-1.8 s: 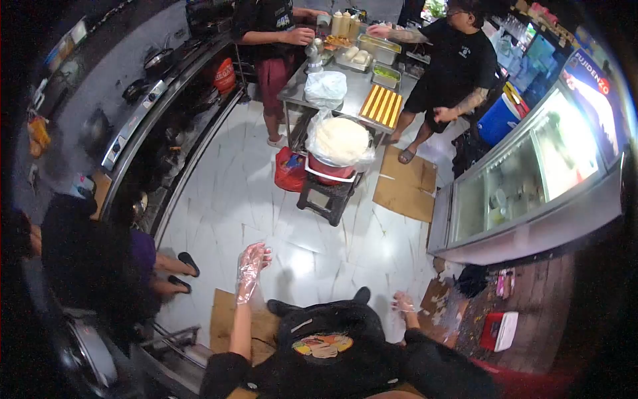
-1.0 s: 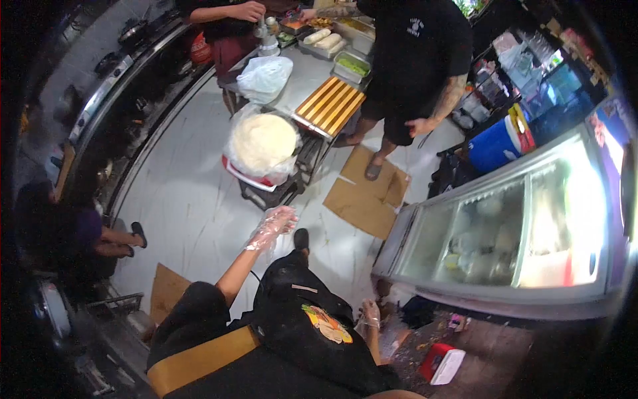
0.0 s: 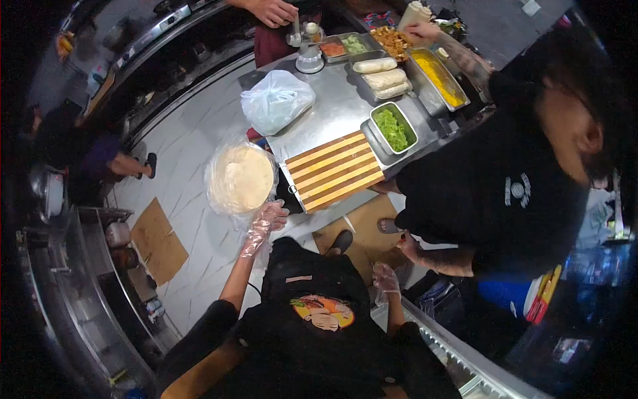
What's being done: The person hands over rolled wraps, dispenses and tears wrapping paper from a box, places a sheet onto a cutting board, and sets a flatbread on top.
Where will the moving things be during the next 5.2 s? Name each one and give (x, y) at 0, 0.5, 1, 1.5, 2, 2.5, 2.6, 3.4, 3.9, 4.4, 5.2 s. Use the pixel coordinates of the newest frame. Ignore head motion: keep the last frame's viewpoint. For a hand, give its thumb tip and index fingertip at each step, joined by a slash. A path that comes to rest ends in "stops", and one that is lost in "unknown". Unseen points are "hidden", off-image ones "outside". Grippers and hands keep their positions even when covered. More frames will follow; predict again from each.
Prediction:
left hand: (277, 209)/(280, 204) (276, 175)/(280, 174) (266, 173)/(271, 171) (277, 159)/(281, 160) (287, 156)/(291, 157) (284, 157)/(289, 159) (286, 156)/(288, 157) (277, 159)/(281, 160) (265, 163)/(270, 165) (303, 197)/(305, 197) (305, 165)/(297, 149)
right hand: (377, 273)/(374, 265) (377, 233)/(378, 230) (384, 229)/(387, 224) (384, 211)/(386, 206) (387, 223)/(389, 219) (385, 218)/(386, 216) (384, 217)/(385, 215) (389, 215)/(392, 213) (384, 208)/(387, 205) (393, 230)/(396, 224) (367, 212)/(370, 199)

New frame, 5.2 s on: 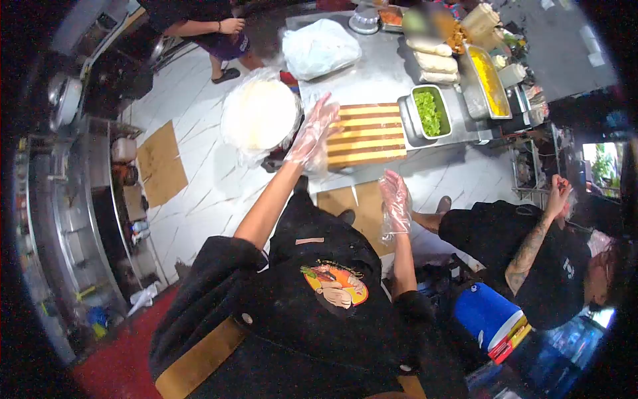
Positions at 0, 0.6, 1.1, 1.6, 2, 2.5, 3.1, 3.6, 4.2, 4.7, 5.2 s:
metal pan of lettuce: (430, 112) (430, 112) (430, 112) (430, 112) (430, 112) (432, 110) (454, 113) stops
left hand: (332, 114)/(329, 97) (359, 54)/(347, 48) (360, 70)/(373, 58) (341, 48)/(362, 45) (327, 88)/(325, 80) (327, 128)/(316, 120) (322, 83)/(334, 71) (311, 88)/(321, 76) (310, 113)/(311, 102) (375, 105)/(375, 100) (373, 111)/(381, 106)
right hand: (381, 185)/(388, 173) (343, 120)/(354, 111) (342, 111)/(346, 107) (348, 129)/(356, 124) (393, 138)/(391, 136) (428, 135)/(419, 132) (447, 131)/(438, 130) (431, 133)/(422, 128) (402, 128)/(403, 120) (438, 165)/(437, 160) (435, 167)/(435, 163)

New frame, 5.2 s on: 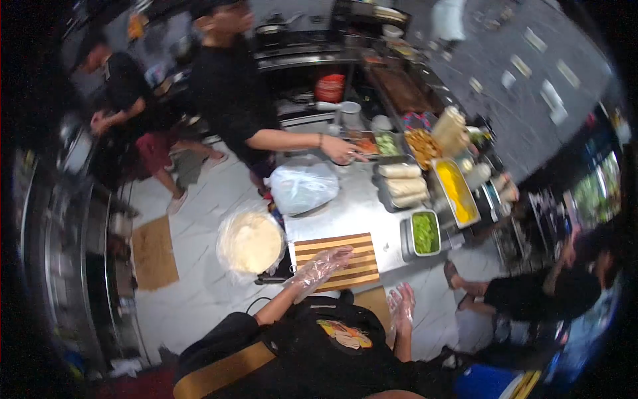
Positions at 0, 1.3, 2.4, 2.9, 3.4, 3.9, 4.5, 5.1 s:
left hand: (341, 258)/(350, 250) (342, 233)/(348, 224) (343, 276)/(340, 270) (302, 273)/(304, 269) (295, 256)/(298, 253) (311, 265)/(307, 257) (307, 267)/(301, 260) (377, 290)/(376, 283)
right hand: (403, 288)/(405, 283) (378, 245)/(374, 239) (398, 273)/(393, 266) (370, 278)/(369, 270) (368, 278)/(369, 274) (376, 257)/(377, 249) (368, 256)/(371, 248) (418, 348)/(421, 344)

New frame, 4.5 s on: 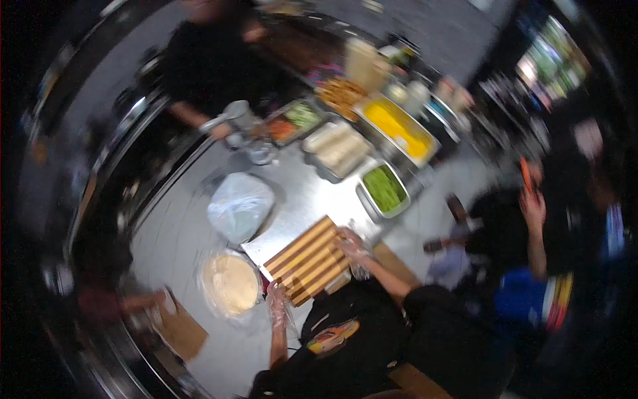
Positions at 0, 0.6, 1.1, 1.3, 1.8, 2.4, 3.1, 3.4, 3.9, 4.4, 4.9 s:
yellow and red wrapping paper box: (558, 302) (558, 302) (558, 302) (558, 302) (558, 302) (558, 299) (542, 307) stops
left hand: (282, 287)/(275, 281) (349, 289)/(347, 279) (459, 309)/(456, 301) (468, 318)/(469, 308) (520, 316)/(519, 313) (585, 285)/(593, 280) (584, 280)/(584, 282) stops
right hand: (334, 243)/(335, 233) (431, 306)/(434, 300) (470, 321)/(470, 318) (480, 316)/(481, 313) (557, 308)/(555, 308) (581, 306)/(581, 306) (577, 319)/(578, 321) (572, 321)/(574, 321) (567, 323)/(568, 325) stops

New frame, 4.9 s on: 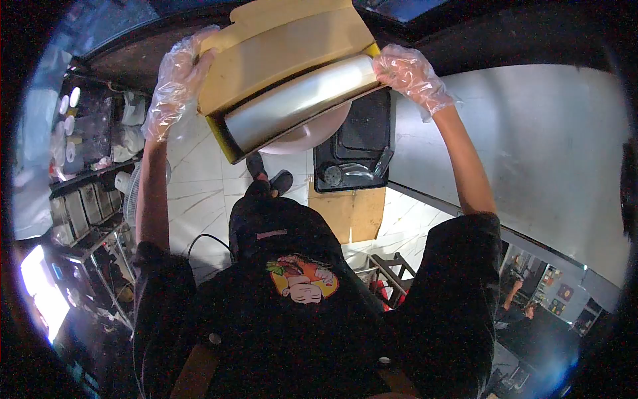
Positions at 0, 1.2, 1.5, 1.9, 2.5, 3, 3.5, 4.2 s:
yellow and red wrapping paper box: (291, 83) (292, 87) (287, 81) (301, 86) (302, 83) (305, 86) (304, 85) (281, 76)
roll of white wrapping paper: (300, 101) (303, 100) (306, 98) (318, 98) (308, 104) (308, 104) (307, 101) (257, 99)
left hand: (212, 50)/(214, 34) (214, 55)/(213, 41) (215, 56)/(216, 44) (221, 46)/(234, 26) (216, 54)/(235, 31) stops
right hand: (380, 73)/(382, 66) (420, 86)/(419, 83) (480, 97)/(479, 89) (525, 212)/(529, 200) (412, 220)/(425, 219) (370, 155)/(388, 140) (364, 155)/(371, 146) (405, 128)/(415, 122)

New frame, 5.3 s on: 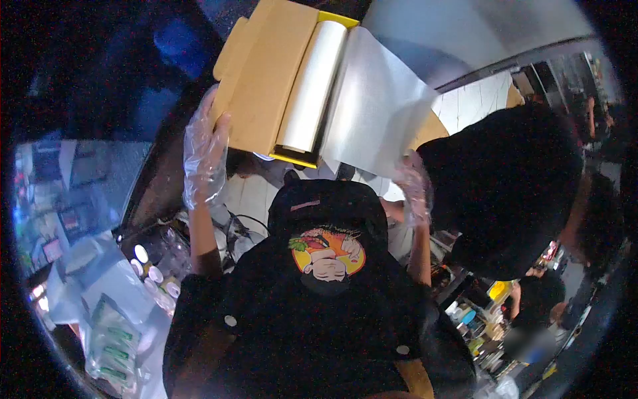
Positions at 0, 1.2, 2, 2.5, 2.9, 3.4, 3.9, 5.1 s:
yellow and red wrapping paper box: (294, 85) (289, 79) (281, 80) (284, 84) (288, 85) (284, 84) (287, 92) (271, 90)
roll of white wrapping paper: (314, 87) (312, 87) (312, 86) (329, 80) (347, 62) (324, 77) (312, 100) (289, 101)
left hand: (225, 115)/(219, 89) (229, 96)/(218, 85) (219, 94)/(214, 90) (216, 102)/(215, 92) (212, 103)/(218, 91) (216, 90)/(202, 85) (218, 91)/(207, 86) (212, 92)/(209, 80)
right hand: (396, 183)/(403, 167) (375, 124)/(369, 119) (399, 127)/(400, 126) (454, 119)/(450, 124) (499, 94)/(495, 96) (494, 127)/(488, 132) (434, 166)/(432, 165) (389, 164)/(379, 163)

